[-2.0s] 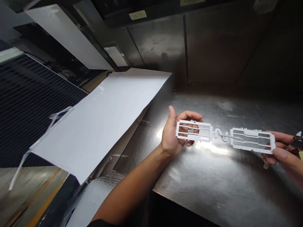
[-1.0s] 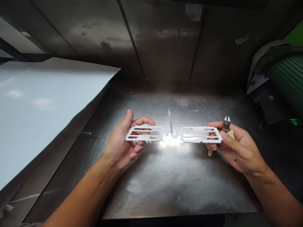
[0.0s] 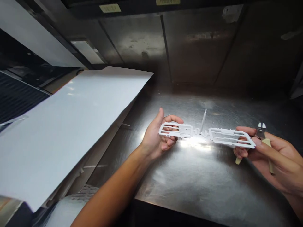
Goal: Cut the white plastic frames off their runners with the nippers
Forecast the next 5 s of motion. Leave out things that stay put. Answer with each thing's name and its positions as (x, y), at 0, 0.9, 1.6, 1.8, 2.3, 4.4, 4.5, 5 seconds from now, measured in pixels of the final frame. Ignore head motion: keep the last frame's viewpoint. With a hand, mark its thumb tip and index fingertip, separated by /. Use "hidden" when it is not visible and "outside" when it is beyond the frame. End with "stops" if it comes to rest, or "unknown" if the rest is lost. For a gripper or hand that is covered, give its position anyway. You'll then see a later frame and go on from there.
white plastic twin-frame moulding: (203, 134) (199, 125) (177, 154) (175, 162) (179, 174) (204, 140) (209, 140) (197, 116)
nippers with cream handles: (261, 137) (265, 139) (251, 155) (244, 145) (234, 156) hidden (278, 136) (253, 134)
left hand: (161, 107)/(179, 123) (159, 108)/(177, 114) (190, 124)/(192, 122) (201, 135)/(202, 135) (208, 150)/(210, 152) (170, 107)/(193, 134) (185, 117)/(197, 143) (192, 125)/(184, 120)
right hand: (251, 137)/(237, 128) (246, 145)/(241, 135) (243, 165)/(232, 156) (230, 149)/(222, 141) (222, 164)/(209, 147) unknown

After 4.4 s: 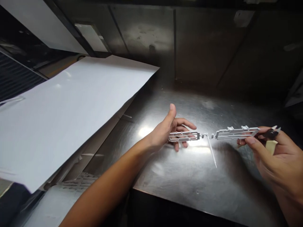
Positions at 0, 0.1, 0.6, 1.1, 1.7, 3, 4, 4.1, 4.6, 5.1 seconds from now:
white plastic twin-frame moulding: (207, 136) (210, 137) (202, 113) (220, 133) (220, 137) (218, 141) (198, 138) (194, 138) (198, 139) (200, 136)
nippers with cream handles: hidden (274, 137) (251, 135) (218, 149) (217, 149) (217, 151) (223, 155) (233, 148) (250, 144) (225, 144)
left hand: (179, 101)/(196, 130) (191, 113)/(198, 139) (196, 121)/(188, 117) (207, 140)/(204, 133) (206, 142)/(206, 135) (209, 143)/(205, 137) (210, 139)/(201, 136) (214, 144)/(205, 139) (207, 134)/(198, 136) (206, 132)/(196, 136)

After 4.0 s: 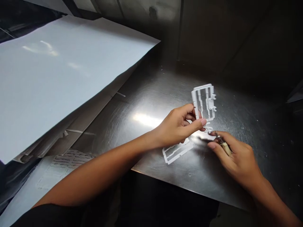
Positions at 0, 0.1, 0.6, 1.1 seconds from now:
nippers with cream handles: (222, 143) (233, 137) (252, 133) (225, 132)
left hand: (211, 124)/(202, 122) (215, 130)/(205, 125) (209, 119)/(198, 122) (207, 118)/(195, 122)
right hand: (209, 143)/(210, 138) (215, 135)/(214, 129) (233, 128)/(232, 123) (226, 132)/(231, 112)

